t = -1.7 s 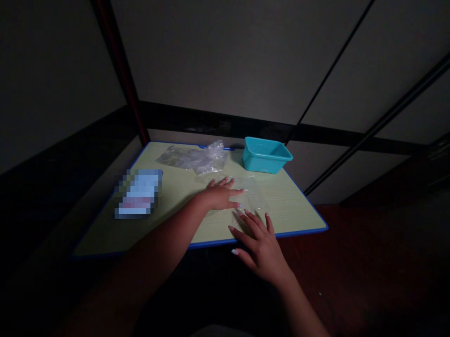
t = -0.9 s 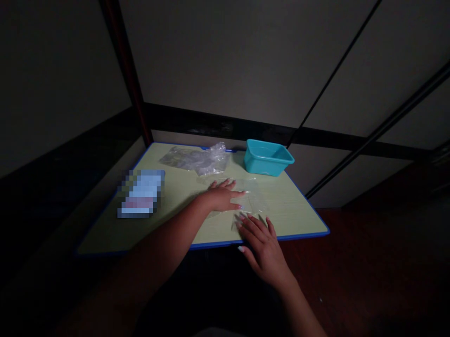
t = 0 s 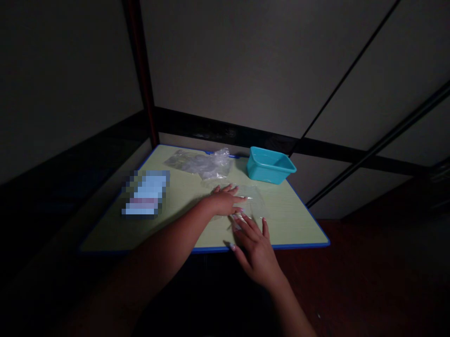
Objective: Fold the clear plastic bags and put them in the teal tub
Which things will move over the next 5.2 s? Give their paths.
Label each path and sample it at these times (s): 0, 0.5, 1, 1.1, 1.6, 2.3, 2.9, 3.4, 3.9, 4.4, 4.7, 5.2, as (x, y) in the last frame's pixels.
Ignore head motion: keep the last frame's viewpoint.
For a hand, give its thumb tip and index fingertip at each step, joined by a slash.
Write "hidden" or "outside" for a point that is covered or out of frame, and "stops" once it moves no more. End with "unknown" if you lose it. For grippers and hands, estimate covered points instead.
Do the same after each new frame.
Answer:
flat clear plastic bag: (243, 209) (242, 208) (242, 210) (240, 210) (241, 209) (238, 210) (231, 201) (231, 206) (232, 202) (236, 206) stops
left hand: (242, 211)/(247, 199) (243, 206)/(248, 192) (242, 210)/(244, 194) (242, 209)/(245, 193) (240, 207)/(241, 190) (236, 200)/(234, 187) (268, 219)/(263, 201) (281, 214)/(266, 201) (266, 223)/(251, 204) (246, 229)/(233, 206) unknown
right hand: (235, 245)/(230, 230) (241, 245)/(236, 224) (236, 260)/(229, 237) (239, 255)/(233, 230) (226, 266)/(226, 230) (254, 229)/(256, 210) (251, 230)/(259, 212) (245, 249)/(255, 210) (246, 245)/(259, 212) (247, 245)/(260, 211) (248, 247)/(262, 213) (259, 203)/(257, 189)

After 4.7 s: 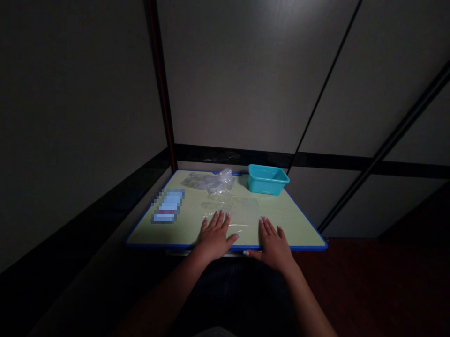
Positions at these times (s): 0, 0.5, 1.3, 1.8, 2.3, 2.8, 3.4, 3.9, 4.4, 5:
right hand: (248, 249)/(260, 220) (256, 210)/(254, 199) (249, 217)/(248, 203) (247, 211)/(250, 201) (245, 213)/(250, 201) (246, 214)/(252, 202) (244, 213)/(249, 203) (252, 211)/(255, 203) (251, 211)/(254, 201) (247, 212)/(252, 201)

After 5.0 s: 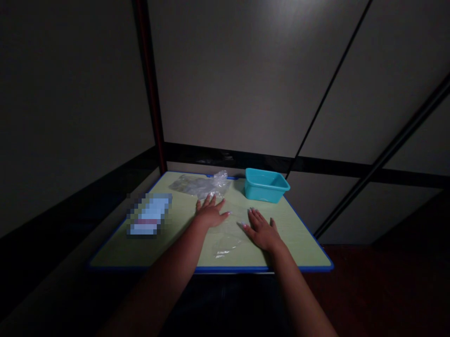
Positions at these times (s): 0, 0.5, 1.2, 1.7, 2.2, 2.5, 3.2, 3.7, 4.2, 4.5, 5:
flat clear plastic bag: (229, 229) (234, 233) (226, 228) (226, 225) (234, 223) (231, 222) (228, 221) (234, 222) (230, 221) (226, 223) (221, 223)
left hand: (231, 213)/(224, 199) (237, 230)/(240, 223) (208, 262)/(217, 257) (209, 254)/(221, 244) (225, 222)/(228, 221) (223, 216)/(226, 215) (212, 205)/(216, 198) (229, 238)/(238, 216) (226, 227)/(233, 207) (220, 218)/(222, 204) (216, 214)/(218, 204)
right hand: (244, 224)/(249, 210) (252, 218)/(251, 207) (252, 218)/(251, 207) (252, 218)/(252, 207) (248, 225)/(250, 222) (247, 229)/(250, 230) (263, 212)/(263, 213) (263, 212)/(262, 213) (258, 213)/(258, 213) (234, 200)/(234, 201) (222, 205)/(226, 204)

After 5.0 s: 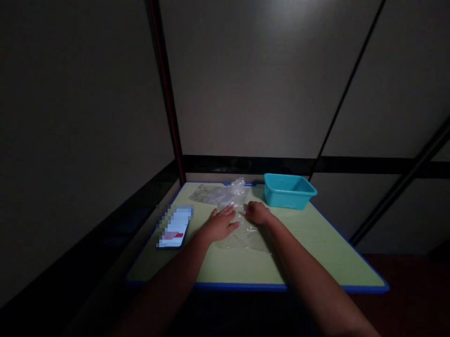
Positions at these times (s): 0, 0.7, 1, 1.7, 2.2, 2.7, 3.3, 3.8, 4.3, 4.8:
left hand: (239, 225)/(239, 214) (239, 207)/(239, 206) (233, 200)/(236, 203) (224, 196)/(233, 204) (226, 196)/(238, 211) (228, 198)/(235, 211) (246, 228)/(244, 209) (250, 231)/(247, 212) (247, 230)/(245, 211) (246, 226)/(247, 210)
right hand: (243, 214)/(247, 213) (242, 210)/(242, 207) (243, 209)/(239, 204) (243, 208)/(241, 209) (253, 194)/(250, 201) (248, 207)/(253, 201) (246, 210)/(254, 196) (246, 210)/(254, 197) (257, 191)/(249, 194) (246, 206)/(244, 214)

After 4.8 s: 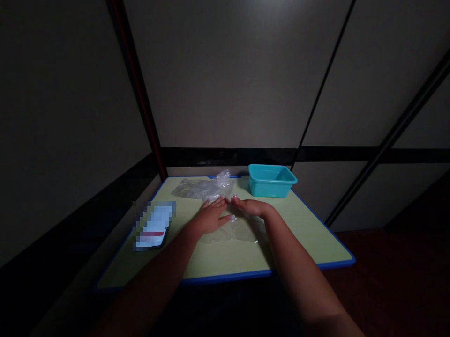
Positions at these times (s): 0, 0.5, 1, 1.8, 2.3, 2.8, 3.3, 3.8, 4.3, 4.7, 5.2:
left hand: (231, 218)/(231, 202) (220, 198)/(221, 202) (207, 195)/(215, 196) (222, 213)/(222, 204) (220, 207)/(219, 190) (220, 206)/(221, 195) (222, 213)/(223, 208) (226, 212)/(227, 200) (236, 222)/(233, 204) stops
right hand: (230, 198)/(229, 206) (238, 186)/(233, 189) (246, 186)/(241, 184) (235, 209)/(232, 209) (239, 192)/(239, 175) (231, 207)/(229, 199) (235, 214)/(233, 205) (248, 199)/(245, 199) (237, 209)/(236, 214) (250, 199)/(250, 208) (250, 195)/(257, 203)

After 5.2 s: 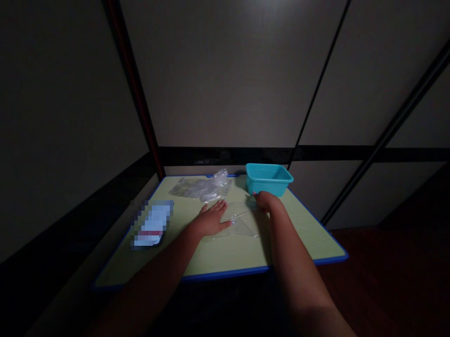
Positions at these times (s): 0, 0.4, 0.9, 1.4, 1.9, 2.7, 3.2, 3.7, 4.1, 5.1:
flat clear plastic bag: (232, 222) (231, 220) (228, 218) (227, 221) (226, 220) (223, 223) (225, 225) (226, 225) stops
left hand: (232, 223)/(228, 204) (229, 222)/(227, 205) (212, 202)/(205, 200) (214, 211)/(204, 202) (211, 208)/(200, 202) (207, 196)/(206, 199) (222, 209)/(216, 215) (225, 214)/(217, 214) (224, 204)/(216, 211) (231, 219)/(224, 201)
right hand: (247, 194)/(254, 202) (247, 188)/(251, 196) (254, 173)/(246, 170) (235, 203)/(238, 205) (233, 204)/(235, 204) (223, 212)/(227, 214) (229, 205)/(233, 206) (236, 200)/(239, 202) (243, 194)/(244, 199) (253, 250)/(249, 242)

